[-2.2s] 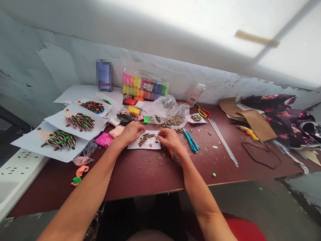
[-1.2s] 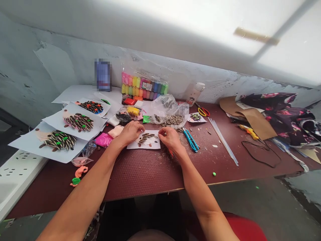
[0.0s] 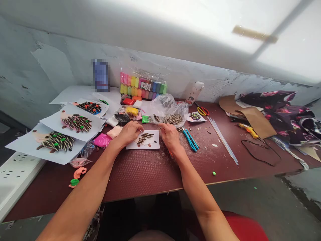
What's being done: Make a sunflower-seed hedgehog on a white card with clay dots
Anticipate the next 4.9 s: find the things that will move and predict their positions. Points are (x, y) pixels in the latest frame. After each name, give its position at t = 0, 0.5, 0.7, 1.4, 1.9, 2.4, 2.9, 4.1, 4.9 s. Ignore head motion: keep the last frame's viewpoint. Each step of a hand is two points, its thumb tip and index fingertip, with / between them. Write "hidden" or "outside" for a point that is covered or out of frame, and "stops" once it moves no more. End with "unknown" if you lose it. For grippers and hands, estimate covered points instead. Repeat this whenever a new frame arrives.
striped sunflower seed: (159, 126) (157, 132) (157, 135) (154, 136) (154, 136) (152, 136) (151, 136) hidden hidden
right hand: (162, 129)/(158, 127) (159, 133)/(156, 133) (159, 134)/(156, 135) (156, 136)/(154, 137) (155, 136)/(154, 138) (153, 136)/(153, 138) (152, 135)/(152, 138) (167, 130)/(164, 131) (165, 130)/(164, 131)

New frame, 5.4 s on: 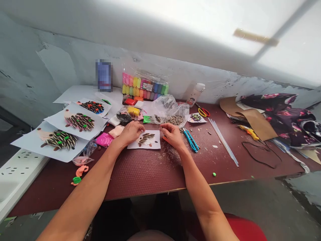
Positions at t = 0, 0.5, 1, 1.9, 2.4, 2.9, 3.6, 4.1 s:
striped sunflower seed: (161, 129) (157, 131) (153, 135) (151, 137) (150, 137) (150, 137) (152, 137) hidden
right hand: (161, 129)/(159, 127) (158, 131)/(158, 132) (155, 135)/(153, 136) (153, 138)/(151, 139) (152, 138)/(151, 140) (152, 138)/(150, 140) (154, 137)/(152, 138) (168, 131)/(165, 131)

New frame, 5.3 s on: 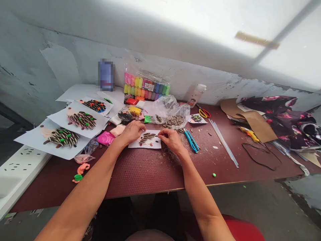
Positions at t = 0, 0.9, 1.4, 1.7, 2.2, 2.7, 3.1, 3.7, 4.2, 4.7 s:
striped sunflower seed: hidden hidden hidden hidden hidden hidden hidden (164, 133) (158, 135) (157, 137)
right hand: (159, 136)/(157, 137) (157, 137)/(155, 139) (156, 138)/(155, 139) (159, 136)/(157, 138) (169, 130)/(166, 131) (168, 130)/(167, 131) (166, 131)/(164, 131) (167, 132)/(164, 131) (159, 135)/(157, 136) (160, 137)/(157, 138)

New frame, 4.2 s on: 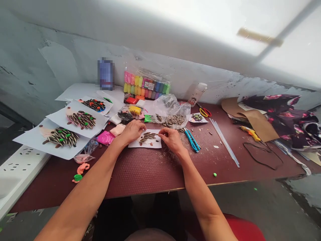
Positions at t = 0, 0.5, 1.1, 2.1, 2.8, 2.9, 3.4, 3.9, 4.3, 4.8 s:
right hand: (159, 134)/(157, 136) (160, 137)/(157, 138) (159, 138)/(156, 139) (158, 137)/(155, 139) (173, 132)/(170, 132) (173, 133)/(170, 131) (172, 133)/(170, 134) (171, 132)/(171, 127) (171, 132)/(168, 128) (177, 131)/(172, 129)

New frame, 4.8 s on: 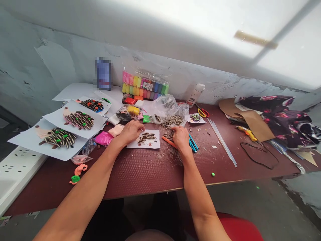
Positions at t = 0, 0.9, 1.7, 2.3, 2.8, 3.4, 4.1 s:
right hand: (175, 131)/(171, 129) (171, 135)/(168, 134) (172, 134)/(168, 133) (173, 138)/(168, 138) (174, 135)/(170, 135) (163, 139)/(163, 144) (171, 141)/(171, 142)

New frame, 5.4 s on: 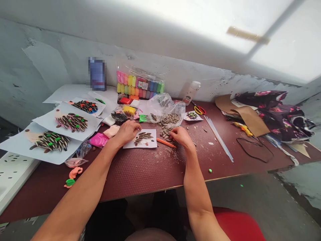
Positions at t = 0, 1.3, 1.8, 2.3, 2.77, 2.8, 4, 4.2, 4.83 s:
striped sunflower seed: (170, 135) (152, 134) (152, 135) (152, 135) (152, 135) (152, 135) hidden hidden hidden
right hand: (172, 134)/(169, 137) (156, 136)/(152, 136) (155, 136)/(152, 136) (155, 135)/(151, 135) (155, 135)/(151, 137) (155, 135)/(151, 137) (166, 131)/(163, 131) (163, 132)/(160, 131) (164, 130)/(163, 131)

